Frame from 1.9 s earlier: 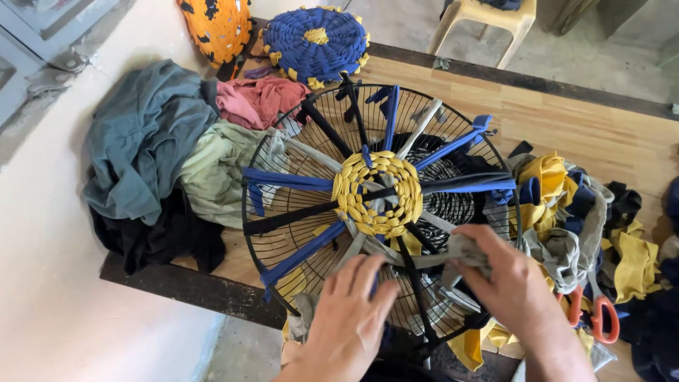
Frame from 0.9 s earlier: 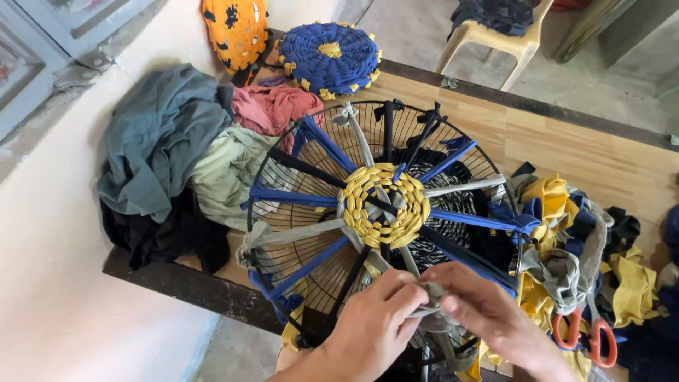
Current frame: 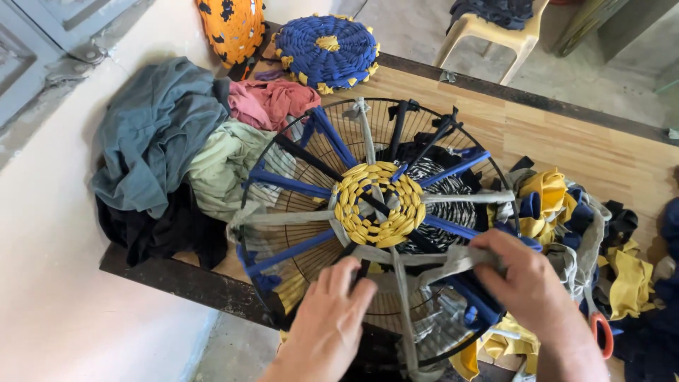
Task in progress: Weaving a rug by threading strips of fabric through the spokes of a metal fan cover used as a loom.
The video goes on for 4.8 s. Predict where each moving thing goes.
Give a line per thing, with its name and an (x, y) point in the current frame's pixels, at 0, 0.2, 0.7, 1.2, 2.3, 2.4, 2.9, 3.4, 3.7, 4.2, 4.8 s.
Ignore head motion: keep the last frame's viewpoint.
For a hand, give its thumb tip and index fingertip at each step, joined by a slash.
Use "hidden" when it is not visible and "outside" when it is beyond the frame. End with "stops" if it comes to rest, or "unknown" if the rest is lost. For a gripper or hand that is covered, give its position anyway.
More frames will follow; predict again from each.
long gray fabric strip: (463, 259) (476, 261) (458, 270) (440, 302) (453, 258) (457, 254) (449, 286) (416, 264) (405, 278) (433, 268) (438, 303)
left hand: (352, 318)/(368, 292) (314, 295)/(331, 273) (385, 307)/(385, 281) (434, 317)/(433, 298) (361, 328)/(363, 328) (354, 327)/(355, 329) (317, 297)/(325, 283) (342, 270)/(361, 245) (344, 256)/(356, 244) (353, 267)/(340, 264) (357, 266)/(351, 260)
right hand: (472, 270)/(466, 252) (486, 265)/(478, 248) (472, 271)/(477, 253) (457, 304)/(455, 276) (460, 268)/(454, 242) (469, 264)/(464, 239) (464, 294)/(452, 269) (439, 267)/(435, 234) (426, 284)/(415, 262) (456, 260)/(457, 262) (428, 311)/(440, 312)

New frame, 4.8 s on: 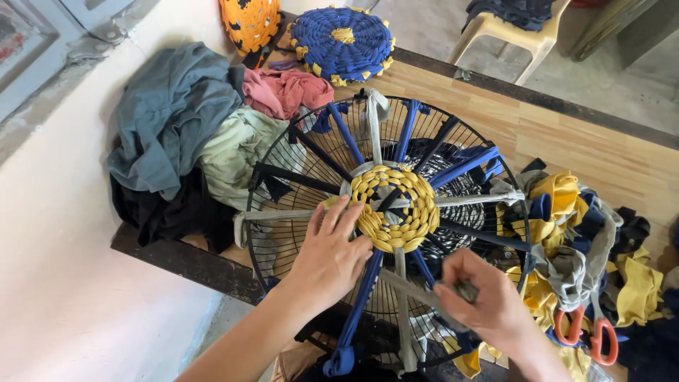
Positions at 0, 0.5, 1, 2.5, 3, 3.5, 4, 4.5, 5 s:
long gray fabric strip: (446, 299) (454, 258) (441, 276) (491, 226) (484, 259) (448, 310) (411, 307) (455, 278) (469, 277)
left hand: (366, 258)/(360, 252) (325, 258)/(342, 241) (387, 309)/(408, 285) (373, 338)/(364, 334) (313, 280)/(334, 251) (424, 334)/(434, 289) (390, 311)/(395, 305) (385, 339)/(386, 334) (351, 265)/(360, 256)
right hand: (435, 307)/(447, 308) (445, 258)/(448, 253) (440, 264)/(449, 260) (500, 237)/(501, 214) (502, 266)/(506, 244) (464, 313)/(459, 283) (432, 313)/(412, 278) (473, 281)/(469, 260) (488, 266)/(491, 251)

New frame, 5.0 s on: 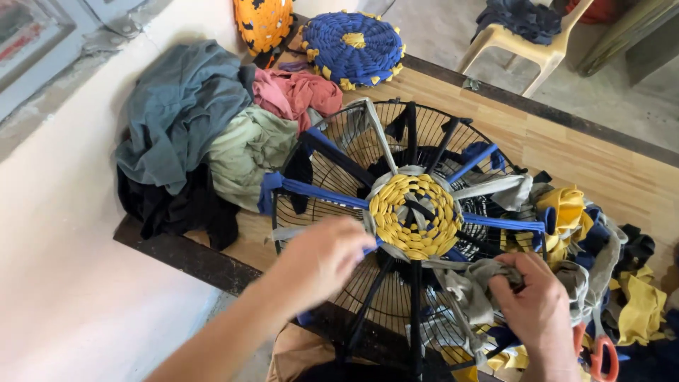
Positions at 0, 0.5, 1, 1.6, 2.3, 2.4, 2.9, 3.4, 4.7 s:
wire fan cover loom with woven rug: (413, 222) (413, 225) (411, 220) (406, 220) (410, 222) (408, 227) (401, 225) (402, 224) (392, 236)
long gray fabric strip: (480, 284) (477, 289) (482, 280) (462, 296) (457, 294) (473, 293) (560, 263) (481, 301) (577, 266)
left hand: (366, 267)/(374, 258) (362, 230)/(362, 227) (346, 225)/(356, 214) (443, 339)/(453, 300) (410, 355)/(420, 341) (411, 361)/(398, 355) (369, 323)/(356, 318) (451, 345)/(457, 320) outside/(389, 375)
right hand: (499, 274)/(502, 260) (491, 281)/(494, 268) (505, 276)/(506, 261) (487, 287)/(480, 277) (468, 307)/(456, 292) (489, 295)/(481, 281) (608, 245)/(576, 237) (501, 298)/(487, 284) (625, 253)/(617, 249)

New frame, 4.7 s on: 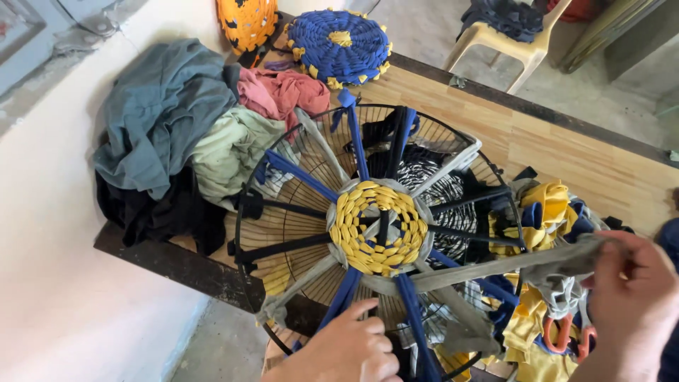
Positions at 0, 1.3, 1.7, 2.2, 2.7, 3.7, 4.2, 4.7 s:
wire fan cover loom with woven rug: (379, 232) (388, 210) (384, 215) (385, 211) (395, 206) (398, 208) (398, 207) (388, 206)
long gray fabric strip: (562, 260) (397, 283) (461, 284) (547, 264) (511, 298) (425, 309) (461, 274) (464, 265)
left hand: outside/(375, 373) (403, 327)/(409, 322) (412, 374)/(412, 334) (384, 355)/(353, 345) (420, 332)/(418, 301) (416, 318)/(420, 309) (420, 368)/(411, 347) (361, 332)/(338, 327)
right hand: (609, 246)/(601, 243) (417, 321)/(403, 282) (474, 292)/(467, 278) (578, 253)/(552, 258) (530, 302)/(506, 274) (445, 306)/(431, 293) (469, 281)/(458, 266) (476, 263)/(477, 252)

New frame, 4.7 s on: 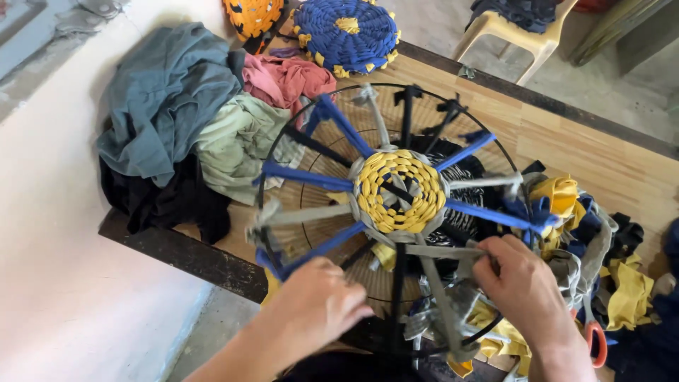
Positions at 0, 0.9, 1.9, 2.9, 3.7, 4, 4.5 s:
wire fan cover loom with woven rug: (397, 198) (402, 197) (399, 203) (408, 207) stops
long gray fabric strip: (471, 258) (431, 283) (462, 273) (466, 303) (430, 291) (435, 286) (433, 302)
left hand: (368, 319)/(346, 313) (418, 320)/(409, 306) (412, 341)/(412, 328) (445, 357)/(471, 324) (435, 340)/(412, 321) (432, 331)/(431, 309) (415, 318)/(420, 310)
right hand: (483, 255)/(484, 245) (458, 281)/(450, 259) (476, 279)/(473, 265) (495, 304)/(493, 286) (449, 314)/(448, 302) (452, 305)/(446, 267) (446, 323)/(445, 308)

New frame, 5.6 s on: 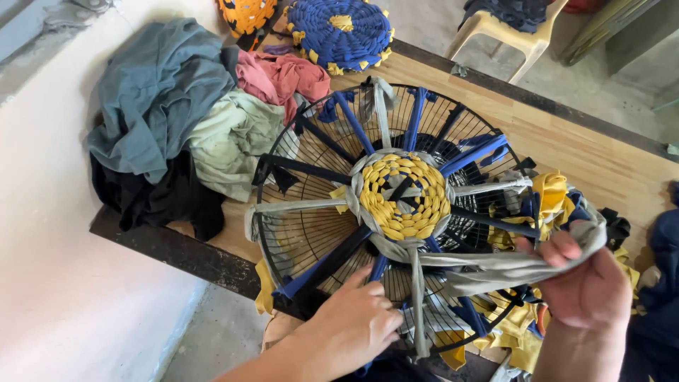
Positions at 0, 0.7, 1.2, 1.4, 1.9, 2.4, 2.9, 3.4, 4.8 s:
long gray fabric strip: (541, 260) (474, 290) (438, 287) (432, 294) (442, 275) (455, 288) (390, 274) (441, 296) (435, 287)
left hand: (393, 341)/(383, 331) (340, 283)/(326, 282) (418, 318)/(429, 301) (412, 309)/(417, 296) (434, 311)/(438, 279) (420, 319)/(437, 297) (396, 314)/(398, 305) (394, 353)/(385, 352) (422, 305)/(420, 294)
right hand: (597, 240)/(566, 232) (461, 293)/(469, 286) (453, 280)/(436, 273) (440, 308)/(434, 278) (466, 293)/(474, 287) (474, 298)/(474, 282) (426, 314)/(422, 293) (456, 307)/(456, 290) (448, 286)/(445, 275)

